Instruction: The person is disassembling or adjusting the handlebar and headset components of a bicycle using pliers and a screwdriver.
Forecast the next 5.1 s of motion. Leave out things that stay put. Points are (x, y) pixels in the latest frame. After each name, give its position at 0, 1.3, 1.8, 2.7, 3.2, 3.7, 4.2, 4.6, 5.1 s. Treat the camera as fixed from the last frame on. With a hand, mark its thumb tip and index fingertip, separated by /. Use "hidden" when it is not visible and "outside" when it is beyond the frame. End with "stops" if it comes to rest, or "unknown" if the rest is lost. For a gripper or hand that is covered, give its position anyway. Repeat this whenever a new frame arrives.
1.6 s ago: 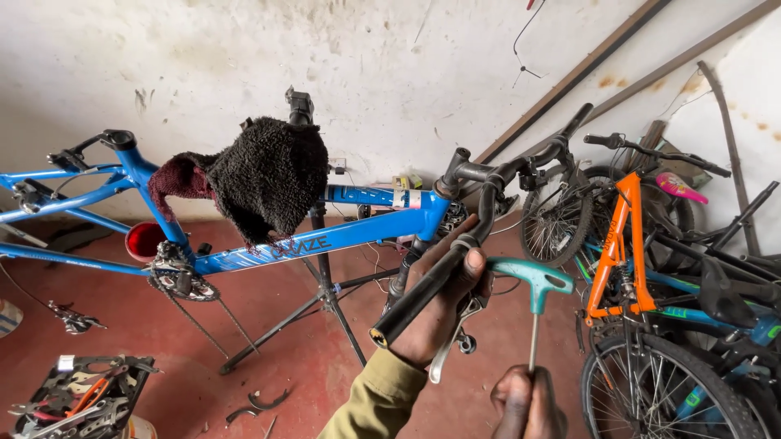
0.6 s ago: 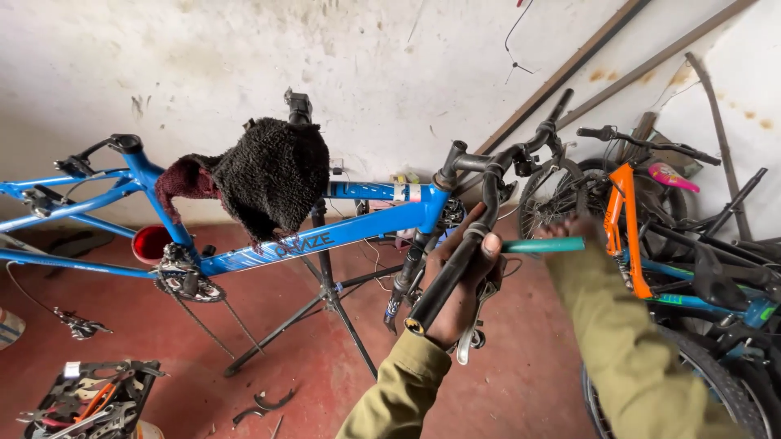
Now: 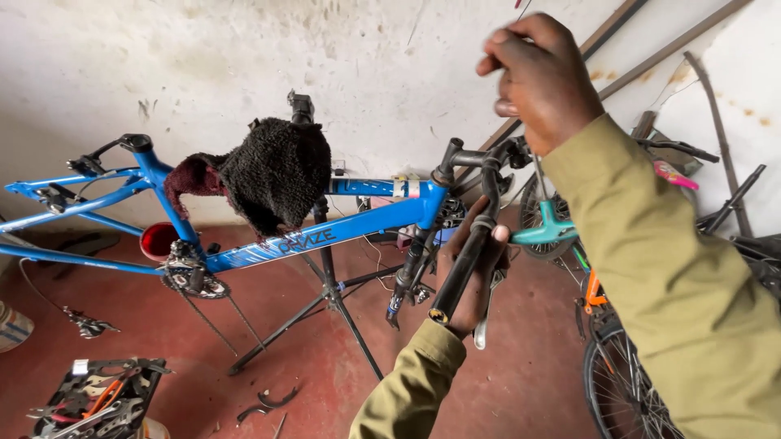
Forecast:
teal T-handle hex key: (548, 229) (516, 251) (443, 237) (514, 238) (440, 257) (414, 224) (346, 211) (353, 245) (460, 215)
black bicycle handlebar: (495, 160) (458, 165) (453, 159) (454, 161) (457, 163) (429, 169) (419, 172) (422, 170) (427, 172)
silver and black brake lever: (488, 305) (398, 311) (406, 294) (412, 292) (386, 276) (329, 238) (320, 235) (317, 236) (328, 246)
left hand: (502, 229)/(486, 190) (449, 229)/(451, 195) (445, 229)/(452, 190) (444, 228)/(451, 190) (425, 225)/(442, 192) (360, 193)/(398, 180) (355, 189)/(354, 220) (356, 189)/(356, 220) (356, 197)/(393, 176)
right hand: (497, 44)/(494, 53) (542, 201)/(509, 224) (449, 216)/(438, 213) (515, 177)/(505, 183) (412, 319)/(391, 296) (435, 266)/(444, 266) (348, 167)/(379, 122) (339, 262)/(322, 270) (443, 227)/(457, 198)

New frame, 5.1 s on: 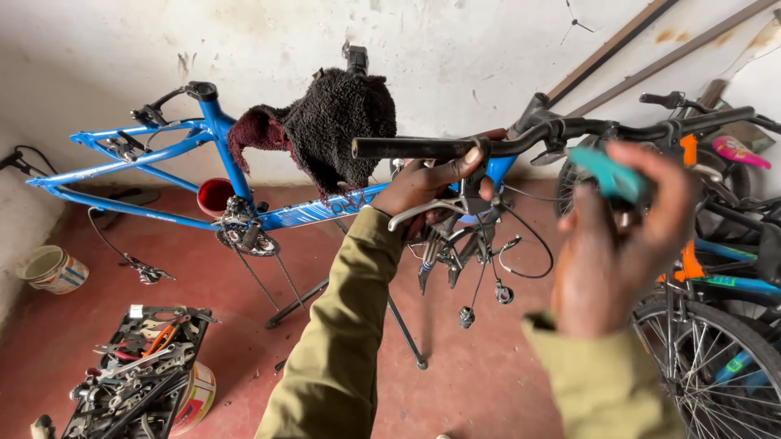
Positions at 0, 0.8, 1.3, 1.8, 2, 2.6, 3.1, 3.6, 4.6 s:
teal T-handle hex key: (608, 177) (550, 149) (515, 153) (448, 158) (434, 148) (417, 138) (423, 140) (403, 105) (774, 191)
black bicycle handlebar: (561, 128) (586, 125) (592, 121) (568, 125) (571, 126) (556, 131) (573, 122) (563, 119) (540, 117)
silver and black brake lever: (449, 205) (372, 203) (361, 219) (364, 245) (341, 243) (372, 322) (426, 394) stops
red-handled metal tool: (415, 229) (342, 221) (337, 246) (352, 266) (361, 261) hidden hidden hidden hidden
left hand: (479, 153)/(507, 132) (335, 118)/(404, 132) (360, 142)/(392, 134) (382, 166)/(402, 149) (333, 162)/(357, 142) (386, 286)/(401, 280) (432, 324)/(432, 319) (361, 113)/(389, 112) (376, 53)/(383, 84)
right hand: (578, 190)/(611, 157) (523, 130)/(520, 124) (503, 128)/(516, 117) (414, 126)/(410, 140) (406, 120)/(405, 130) (399, 109)/(399, 122) (408, 111)/(410, 123) (371, 87)/(387, 85) (738, 173)/(768, 169)

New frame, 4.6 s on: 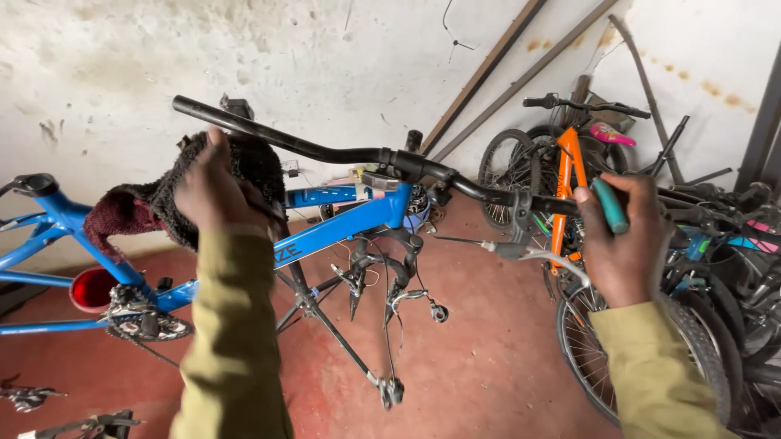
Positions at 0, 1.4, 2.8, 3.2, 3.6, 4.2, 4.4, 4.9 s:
teal T-handle hex key: (609, 205) (580, 231) (573, 203) (576, 202) (566, 220) (528, 217) (491, 252) (514, 267)
black bicycle handlebar: (409, 163) (419, 167) (429, 170) (430, 171) (418, 169) (409, 166) (395, 156) (407, 169)
silver and black brake lever: (531, 252) (532, 248) (533, 223) (539, 232) (531, 246) (525, 266) (529, 271) (502, 256)
red-handled metal tool: hidden (502, 297) (523, 298) (532, 292) (513, 304) (484, 312) (482, 310) (473, 317)
left hand: (223, 129)/(235, 161) (518, 235)/(523, 206) (520, 235)/(522, 206) (536, 211)/(543, 200) (523, 218)/(546, 223) (505, 232)/(509, 247) (492, 250)/(497, 245) (487, 242)/(506, 236)
right hand: (579, 193)/(601, 185) (557, 223)/(547, 240) (559, 180)/(550, 206) (552, 186)/(554, 209) (548, 236)/(553, 213) (487, 80)/(515, 35) (397, 165)/(392, 128) (443, 321)/(422, 305)

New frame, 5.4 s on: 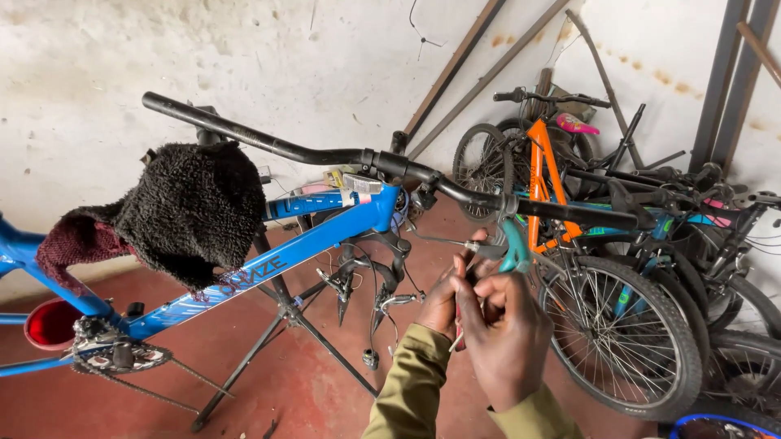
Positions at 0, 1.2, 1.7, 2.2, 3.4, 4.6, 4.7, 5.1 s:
teal T-handle hex key: (515, 249) (533, 224) (536, 247) hidden (489, 267) (603, 350) (612, 356) (540, 368)
black bicycle handlebar: (390, 163) (408, 169) (404, 170) (402, 169) (380, 161) (380, 158) (380, 160) (392, 164)
silver and black brake lever: (491, 250) (513, 231) (511, 242) (505, 249) (482, 288) (589, 376) (573, 369) (513, 364)
red-handled metal tool: (460, 323) (497, 297) (487, 307) (468, 310) (430, 273) (398, 262) (404, 265) (430, 278)
left hand: (461, 259)/(486, 237) (505, 229)/(505, 231) (494, 235)/(496, 228) (475, 251)/(491, 240) (448, 181)/(426, 193) (411, 177)/(401, 192) (415, 177)/(408, 197) (427, 184)/(428, 196)
right hand: (460, 287)/(485, 304) (543, 228)/(511, 215) (503, 251)/(555, 212) (568, 288)/(509, 266) (449, 251)/(458, 257) (591, 360)/(599, 365) (577, 360)/(585, 359) (512, 375)/(510, 360)

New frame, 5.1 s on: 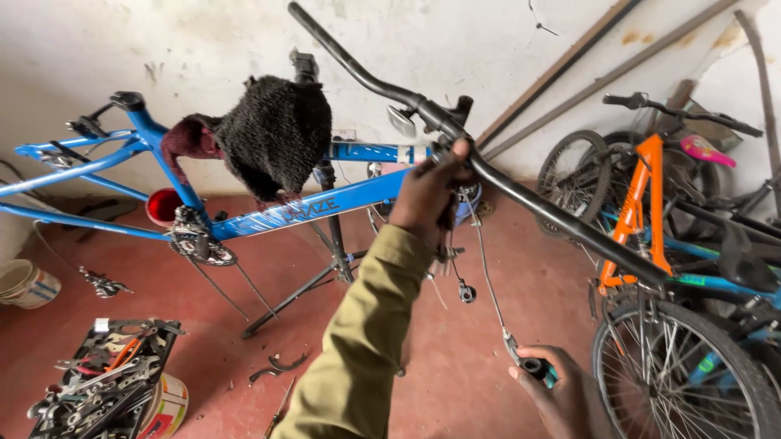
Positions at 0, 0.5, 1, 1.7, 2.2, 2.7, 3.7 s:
teal T-handle hex key: (548, 372) (547, 285) (513, 218) (343, 299) (115, 434) outside (305, 432)
black bicycle handlebar: (437, 118) (458, 125) (462, 125) (438, 130) hidden hidden hidden
red-handled metal tool: (447, 238) (465, 252) (431, 238) (340, 335) outside outside (302, 438)
left hand: (464, 142)/(468, 159) (491, 157)/(475, 160) (417, 149)/(419, 146) (309, 290)/(318, 290) outside/(94, 435) outside (288, 423)/(288, 425)
right hand: (516, 369)/(519, 356) (555, 253)/(540, 252) (523, 185)/(512, 176) (314, 316)/(318, 286) outside/(85, 431) outside (297, 431)/(293, 429)

